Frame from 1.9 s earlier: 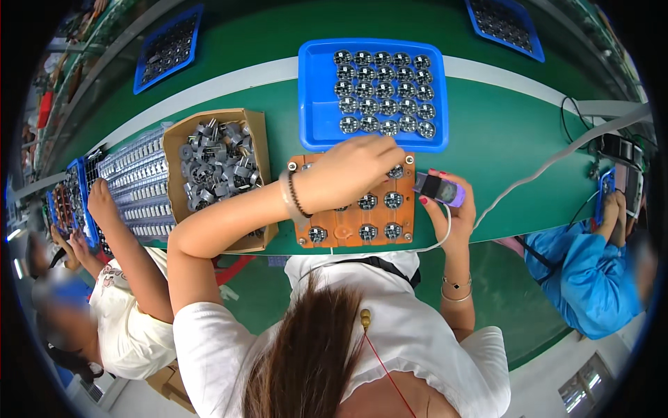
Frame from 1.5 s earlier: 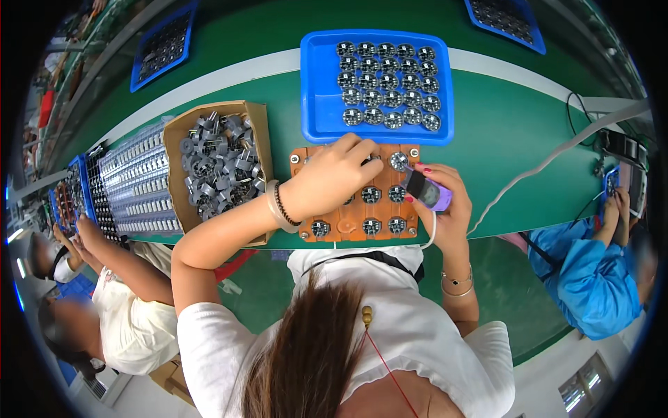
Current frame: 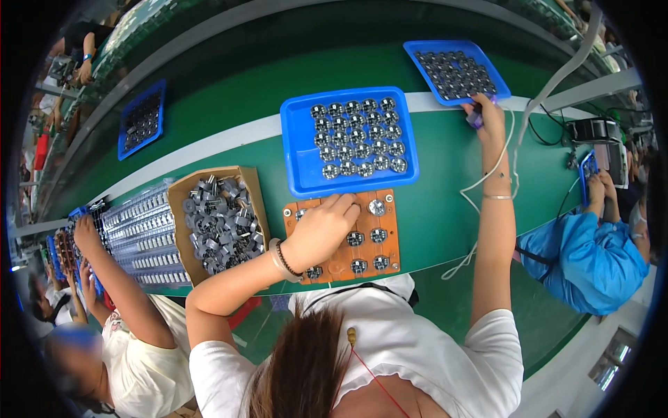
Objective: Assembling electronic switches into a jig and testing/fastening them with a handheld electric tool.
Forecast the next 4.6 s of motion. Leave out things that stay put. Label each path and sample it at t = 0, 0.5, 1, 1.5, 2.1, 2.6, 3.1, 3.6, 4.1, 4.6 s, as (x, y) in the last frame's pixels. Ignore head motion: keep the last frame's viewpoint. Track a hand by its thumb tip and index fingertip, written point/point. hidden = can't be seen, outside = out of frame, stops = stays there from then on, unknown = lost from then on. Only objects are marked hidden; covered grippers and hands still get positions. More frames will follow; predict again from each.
purple handheld tester: (475, 117) (489, 204) (431, 234) (417, 234) (416, 233) (401, 230) (400, 231) (399, 231) (405, 230) (406, 236)
small blue tray of switches: (457, 73) (475, 148) (478, 154) stops
right hand: (472, 95)/(472, 96) (490, 181)/(489, 181) (415, 233)/(428, 225) (394, 241)/(409, 229) (394, 240)/(410, 226) (385, 239)/(402, 224) (384, 240)/(402, 225) (382, 241)/(401, 224) (386, 240)/(405, 223) (387, 244)/(404, 229)

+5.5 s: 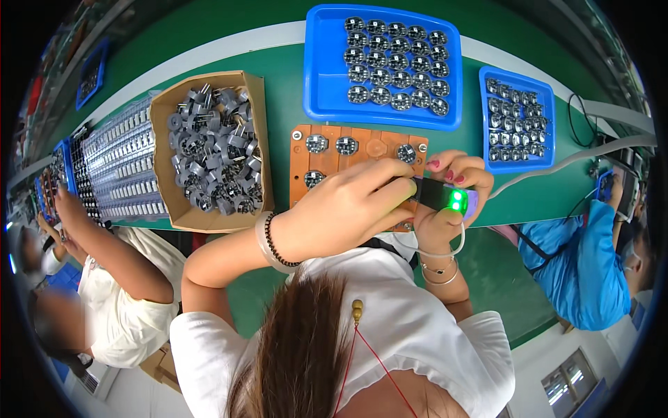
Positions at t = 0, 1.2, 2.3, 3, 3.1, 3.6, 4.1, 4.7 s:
purple handheld tester: (445, 198) (417, 182) (404, 177) (396, 210) (401, 210) (419, 204) (424, 197) (423, 195)
round electronic switch: (407, 189) (370, 152) stops
round electronic switch: (347, 145) (378, 165) (357, 148) stops
round electronic switch: (316, 143) (316, 143) (314, 145) hidden hidden hidden (331, 147) (331, 145)
left hand: (402, 214)/(407, 195) (354, 182)/(365, 167) (310, 158)/(318, 143) (311, 158)/(315, 147) (315, 157)/(320, 145) (324, 159)/(330, 147) stops
right hand: (443, 226)/(457, 178) (379, 197)/(413, 164) (373, 196)/(405, 160) (366, 228)/(406, 203) (372, 226)/(413, 200) (391, 217)/(432, 194) (396, 204)/(438, 183) (394, 201)/(435, 183)

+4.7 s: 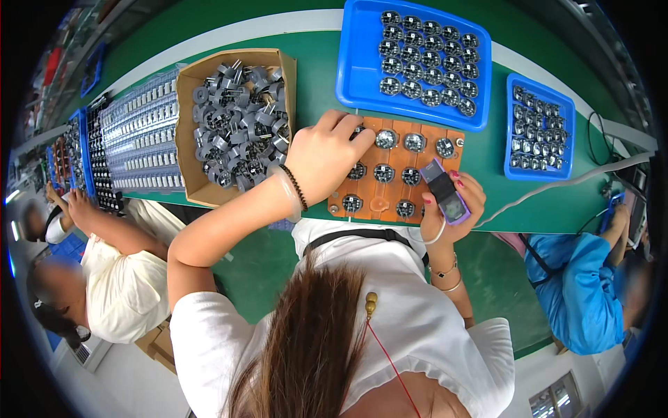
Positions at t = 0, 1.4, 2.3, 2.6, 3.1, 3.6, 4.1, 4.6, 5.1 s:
purple handheld tester: (445, 192) (442, 193) (428, 198) (422, 197) (442, 194) (434, 192) (450, 193) stops
round electronic switch: (358, 134) (356, 134) (394, 180) (387, 178) (357, 133) stops
left hand: (350, 150)/(361, 137) (350, 147)/(361, 136) (384, 197)/(404, 168) (379, 188)/(399, 165) (348, 181)/(351, 169) (352, 182)/(353, 176) (342, 182)/(357, 176) (345, 175)/(354, 170) (344, 177)/(352, 173)
right hand: (416, 195)/(457, 181) (414, 195)/(455, 182) (392, 211)/(428, 176) (393, 212)/(427, 176) (420, 211)/(452, 179) (409, 209)/(441, 179) (431, 202)/(465, 184) (429, 197)/(462, 183) (428, 196)/(462, 181)

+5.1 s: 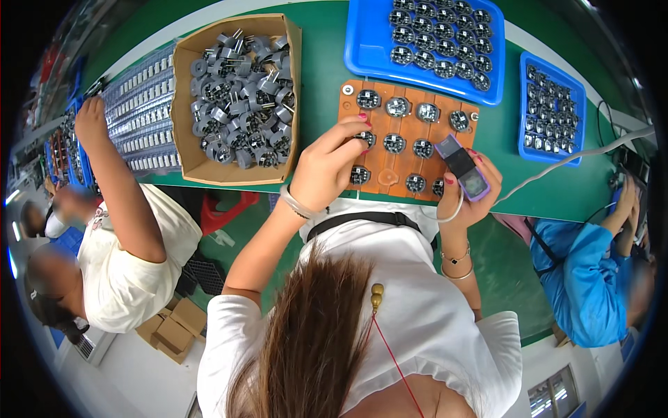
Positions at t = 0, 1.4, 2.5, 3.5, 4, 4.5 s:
purple handheld tester: (461, 168) (427, 186) (454, 174) (470, 174) (483, 161) (484, 162)
round electronic switch: (364, 139) (397, 167) hidden (359, 127) stops
round electronic switch: (394, 143) (394, 143) (415, 156) hidden hidden hidden
left hand: (352, 152)/(360, 148) (389, 184)/(393, 166) (398, 171)/(404, 167) (411, 163)/(420, 159) stops
right hand: (442, 172)/(476, 158) (398, 206)/(426, 165) (430, 186)/(463, 158) (450, 182)/(478, 157) (489, 175)/(488, 147) (481, 173)/(497, 153)

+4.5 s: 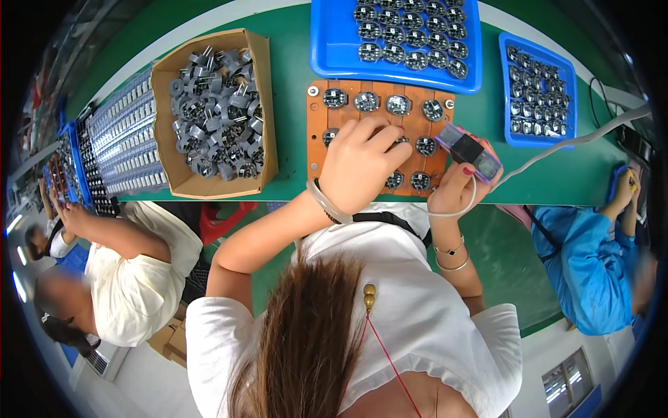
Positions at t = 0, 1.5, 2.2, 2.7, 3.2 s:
purple handheld tester: (469, 153) (445, 171) (470, 153) (467, 163) (492, 162)
round electronic switch: (399, 143) (415, 153) hidden hidden hidden
left hand: (393, 161)/(400, 152) (408, 171)/(413, 156) (422, 157)/(425, 150) (421, 151)/(429, 142) (427, 152)/(434, 135)
right hand: (465, 165)/(483, 143) (414, 183)/(446, 147) (471, 164)/(484, 145) (464, 178)/(483, 146) (493, 177)/(499, 149)

